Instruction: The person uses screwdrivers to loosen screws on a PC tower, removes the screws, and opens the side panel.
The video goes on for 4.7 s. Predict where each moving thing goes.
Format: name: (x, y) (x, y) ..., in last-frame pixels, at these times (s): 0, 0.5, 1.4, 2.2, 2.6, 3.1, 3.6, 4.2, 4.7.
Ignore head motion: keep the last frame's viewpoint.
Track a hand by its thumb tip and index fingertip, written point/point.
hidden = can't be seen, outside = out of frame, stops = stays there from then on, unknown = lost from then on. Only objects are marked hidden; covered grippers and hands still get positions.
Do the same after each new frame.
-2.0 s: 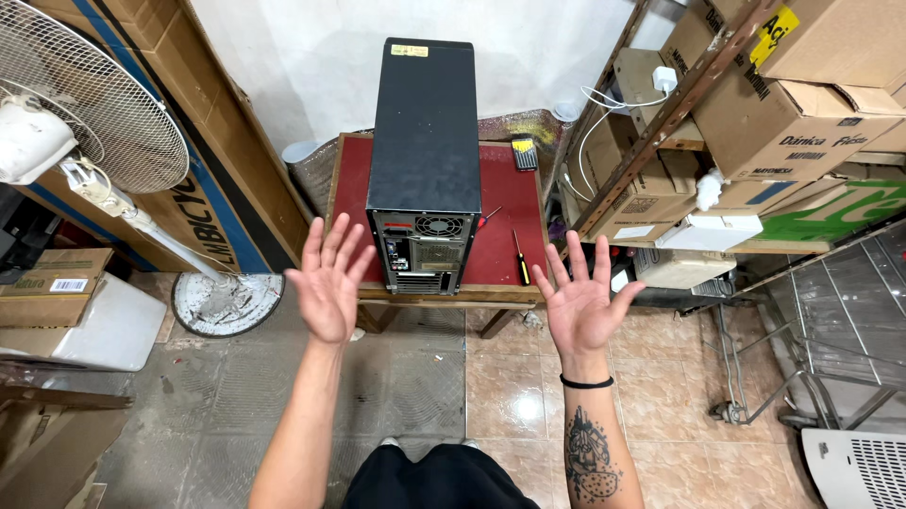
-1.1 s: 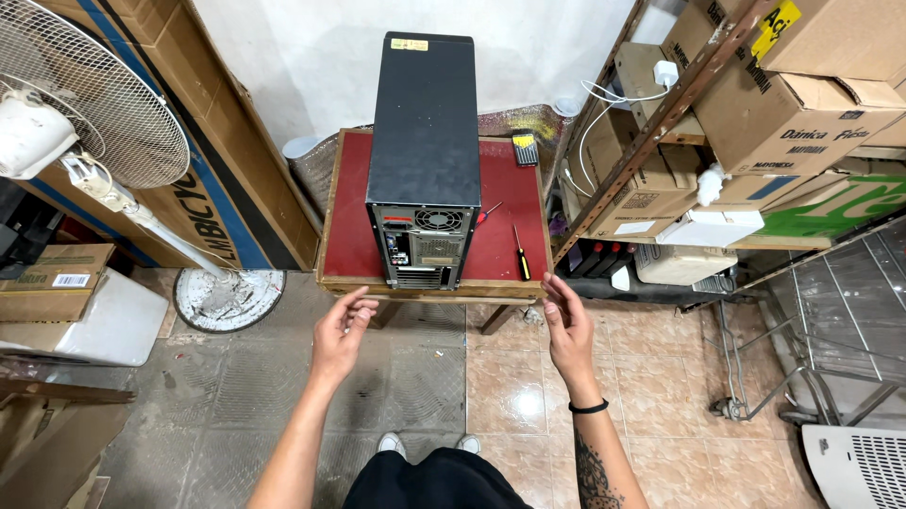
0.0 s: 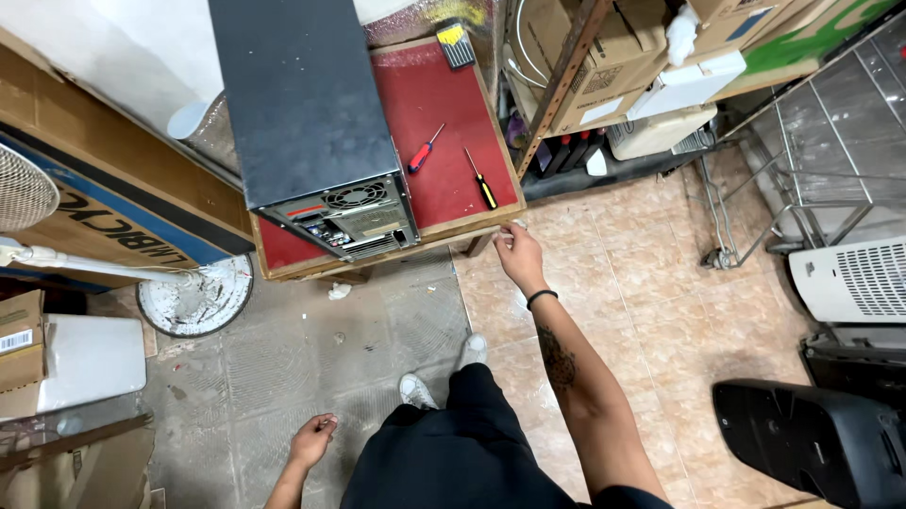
black and yellow screwdriver: (481, 182) (481, 171) (461, 235) (400, 248) (397, 242) (404, 248) (399, 239) stops
left hand: (340, 413)/(340, 411) (361, 374)/(360, 373) (427, 289)/(429, 276) (419, 243)/(431, 215) (420, 240)/(431, 212) (434, 244)/(446, 222) (425, 227)/(438, 216) (418, 219)/(431, 203) (418, 214)/(430, 198)
right hand: (496, 236)/(499, 225) (471, 201)/(488, 189) (476, 268)/(464, 255) (431, 281)/(414, 260) (434, 273)/(417, 252) (438, 270)/(413, 257) (445, 270)/(413, 260) (427, 276)/(414, 267) (426, 279)/(434, 251)

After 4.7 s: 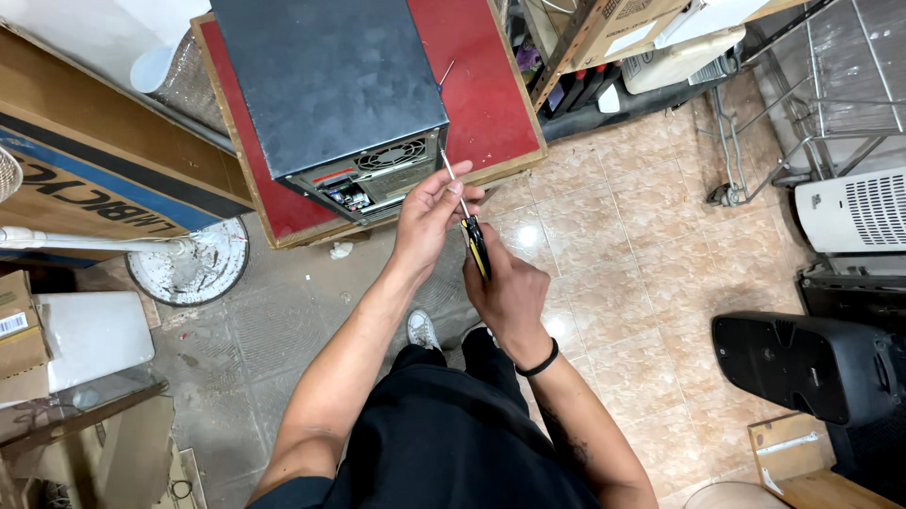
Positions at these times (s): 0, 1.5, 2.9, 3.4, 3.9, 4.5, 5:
black and yellow screwdriver: (470, 223) (459, 230) (469, 227) (464, 226) (464, 224) (472, 222) (504, 259)
left hand: (457, 184)/(466, 164) (445, 172)/(457, 156) (438, 156)/(456, 153) (433, 163)/(452, 152) (437, 162)/(453, 150) (438, 154)/(449, 153) (462, 185)/(474, 183)
right hand: (471, 255)/(477, 225) (466, 264)/(463, 231) (474, 254)/(481, 225) (469, 260)/(473, 231) (462, 258)/(474, 224) (492, 249)/(478, 229) (505, 285)/(508, 256)

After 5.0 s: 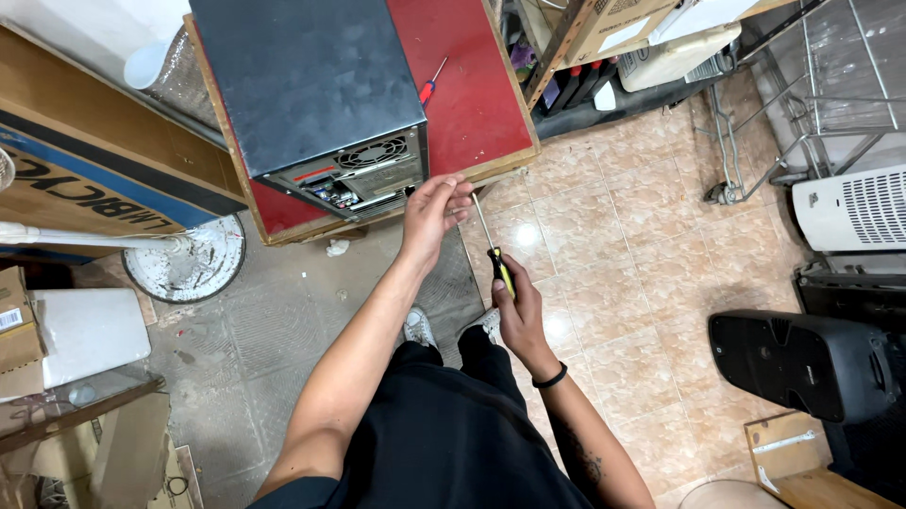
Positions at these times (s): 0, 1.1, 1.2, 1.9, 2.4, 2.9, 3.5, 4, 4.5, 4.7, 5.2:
black and yellow screwdriver: (494, 253) (565, 250) (562, 244) (467, 258) (440, 250) (441, 248) (443, 249) (443, 246) (439, 250) (444, 244) (444, 243)
left hand: (452, 179)/(464, 177) (488, 149)/(490, 143) (487, 154)/(486, 144) (461, 228)/(459, 213) (440, 220)/(436, 205) (438, 218)/(437, 204) (437, 219)/(437, 206) (438, 218)/(438, 205) (430, 215)/(438, 207) stops
right hand: (495, 280)/(499, 250) (572, 267)/(564, 255) (571, 262)/(563, 250) (475, 264)/(459, 262) (446, 260)/(436, 252) (448, 258)/(438, 250) (449, 257)/(438, 250) (448, 256)/(439, 248) (446, 261)/(430, 258) (441, 258)/(444, 247) (440, 256)/(440, 247)

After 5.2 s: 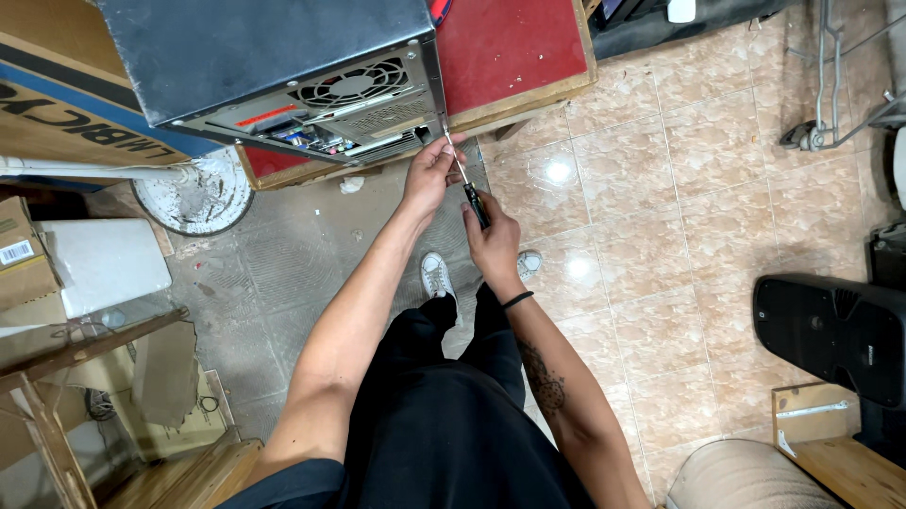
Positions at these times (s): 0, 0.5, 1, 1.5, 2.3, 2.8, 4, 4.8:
black and yellow screwdriver: (469, 188) (469, 192) (474, 184) (474, 183) (549, 117) (543, 8) stops
red and blue screwdriver: (442, 9) (442, 9) (442, 9) (442, 9) (442, 9) (442, 9) (484, 198) (472, 192)
left hand: (450, 147)/(463, 134) (451, 145)/(464, 137) (450, 140)/(465, 130) (454, 142)/(465, 127) (449, 150)/(460, 141) (442, 257)/(445, 252) (476, 182)/(470, 156) (468, 161)/(460, 133)
right hand: (462, 205)/(463, 194) (480, 201)/(463, 195) (476, 196)/(485, 181) (470, 202)/(480, 186) (553, 134)/(556, 118) (552, 30)/(549, 1) (493, 201)/(479, 195) (480, 193)/(463, 191)

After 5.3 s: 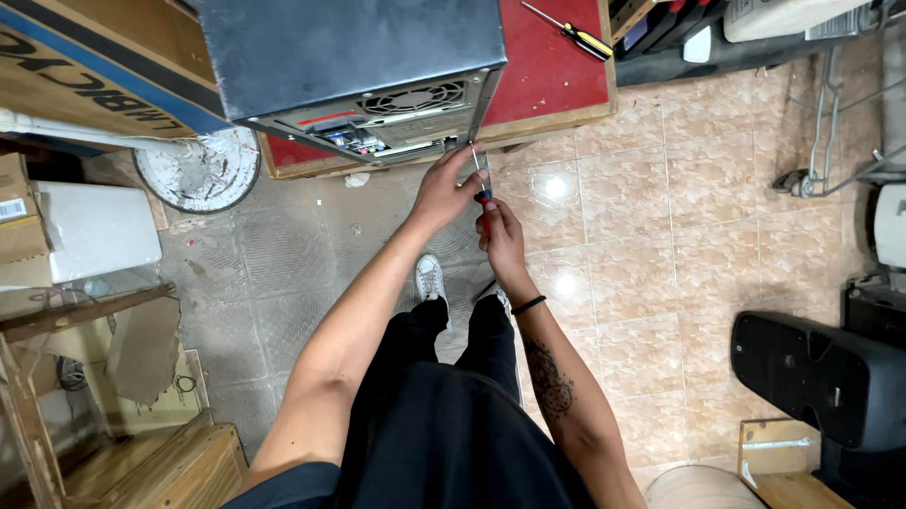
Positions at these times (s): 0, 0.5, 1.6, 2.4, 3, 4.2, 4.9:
black and yellow screwdriver: (572, 31) (572, 31) (572, 31) (572, 31) (576, 37) (482, 197) (484, 193)
red and blue screwdriver: (486, 198) (484, 197) (499, 189) (560, 74) (478, 107) stops
left hand: (485, 174)/(484, 146) (483, 172)/(482, 145) (479, 153)/(489, 139) (423, 282)/(417, 277) (422, 285)/(419, 279) (482, 169)/(484, 146) (485, 163)/(485, 137)
right hand: (493, 203)/(478, 198) (489, 201)/(474, 197) (496, 198)/(508, 189) (553, 98)/(564, 82) (594, 53)/(604, 39) (487, 204)/(472, 204) (487, 196)/(470, 196)

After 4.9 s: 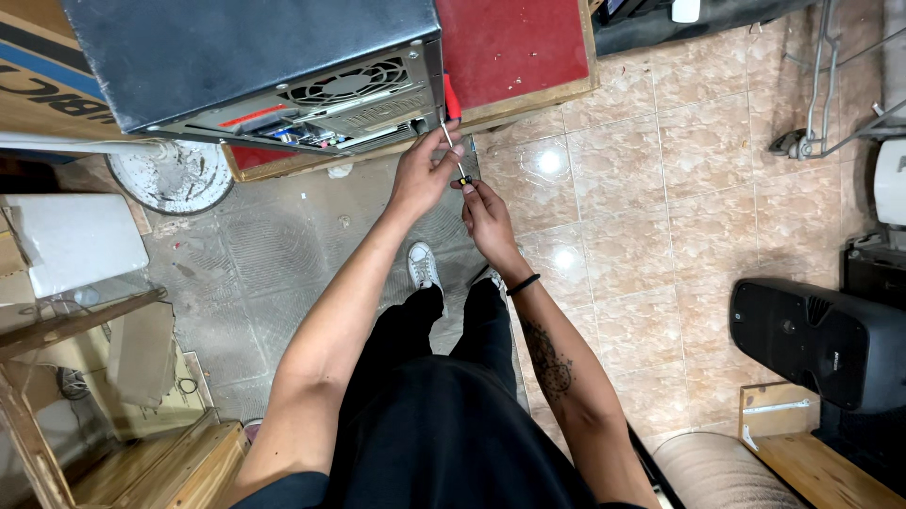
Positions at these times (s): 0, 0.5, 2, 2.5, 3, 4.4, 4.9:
black and yellow screwdriver: (464, 181) (464, 177) (472, 170) (561, 103) (547, 32) hidden hidden
left hand: (464, 149)/(462, 121) (457, 141)/(466, 132) (452, 129)/(464, 114) (436, 221)/(435, 208) (384, 348)/(380, 343) (173, 437)/(173, 431) outside
right hand: (468, 184)/(450, 185) (457, 193)/(470, 177) (468, 185)/(480, 171) (560, 126)/(570, 107) (542, 60)/(559, 33) (353, 288)/(363, 288) unknown

